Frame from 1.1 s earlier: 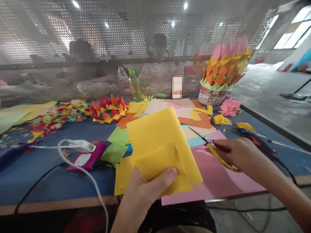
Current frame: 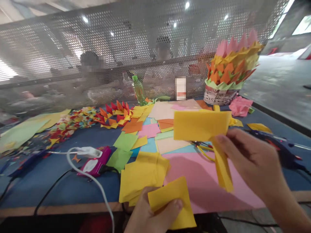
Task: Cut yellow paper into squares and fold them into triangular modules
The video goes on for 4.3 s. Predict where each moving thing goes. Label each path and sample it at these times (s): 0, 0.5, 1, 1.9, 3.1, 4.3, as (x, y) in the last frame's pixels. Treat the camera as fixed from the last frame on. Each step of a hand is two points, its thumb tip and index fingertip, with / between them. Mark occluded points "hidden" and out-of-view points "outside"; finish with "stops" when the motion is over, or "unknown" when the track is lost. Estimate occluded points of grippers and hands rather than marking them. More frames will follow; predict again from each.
folded yellow paper sheet: (207, 129) (191, 127) stops
small bunch of yellow paper squares: hidden (185, 202) (178, 187) (190, 164) hidden hidden
right hand: (213, 139)/(214, 149) (200, 131)/(198, 133) (190, 178)/(193, 190) (216, 168)/(215, 172) (165, 162)/(166, 159) (156, 173)/(154, 170)

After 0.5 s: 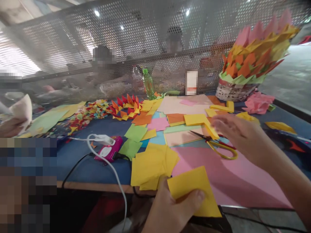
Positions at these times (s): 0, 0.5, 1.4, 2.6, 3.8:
small bunch of yellow paper squares: (193, 192) (187, 177) (199, 157) hidden hidden
left hand: (203, 189)/(194, 183) (194, 179)/(188, 173) (181, 150)/(179, 153) (150, 168)/(143, 160) (155, 174)/(151, 149)
right hand: (212, 125)/(209, 128) (200, 169)/(202, 181) (227, 162)/(225, 167) (173, 154)/(174, 152) (164, 164)/(163, 160)

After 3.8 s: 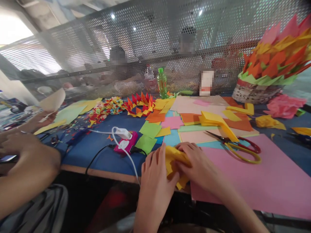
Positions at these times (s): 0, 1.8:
stack of yellow paper squares: (175, 162) (199, 148)
left hand: (170, 170)/(166, 145) (190, 152)/(193, 140)
right hand: (179, 161)/(178, 157) (200, 152)/(200, 144)

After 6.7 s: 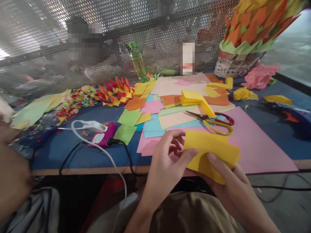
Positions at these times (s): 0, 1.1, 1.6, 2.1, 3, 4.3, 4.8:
stack of yellow paper squares: (210, 153) (203, 146) (201, 146) (203, 144) (202, 146) stops
left hand: (193, 146)/(188, 137) (184, 141)/(180, 139) (181, 139)/(178, 139) (174, 136)/(175, 138) (179, 139)/(173, 131) (182, 140)/(174, 132) (178, 140)/(171, 132)
right hand: (208, 156)/(203, 152) (206, 149)/(202, 144) unknown

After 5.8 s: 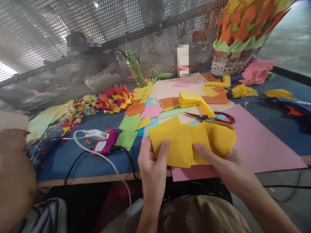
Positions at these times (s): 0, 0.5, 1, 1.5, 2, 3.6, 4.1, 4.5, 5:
stack of yellow paper squares: (190, 143) (189, 144) (190, 145) (190, 146) (189, 145) (199, 141) (198, 140) (192, 139) (194, 140)
left hand: (167, 140)/(162, 135) (166, 138)/(161, 135) (166, 140)/(160, 137) (164, 140)/(160, 138) (164, 141)/(157, 135) (178, 142)/(176, 133) (177, 140)/(171, 129) (171, 137)/(165, 129) (175, 138)/(169, 131)

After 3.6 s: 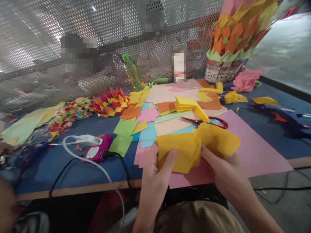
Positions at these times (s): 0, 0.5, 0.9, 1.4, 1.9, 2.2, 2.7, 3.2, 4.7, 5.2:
stack of yellow paper squares: (195, 146) (194, 145) (188, 145) (191, 146) (188, 144) (182, 148) (176, 147) (170, 143) (137, 144) (152, 139)
left hand: (175, 148)/(172, 139) (173, 145)/(167, 135) (168, 143)/(162, 134) (172, 143)/(166, 136) (171, 143)/(165, 138) (174, 145)/(165, 135) (166, 146)/(162, 136) (166, 148)/(154, 131) (125, 136)/(131, 135) (140, 132)/(143, 130)

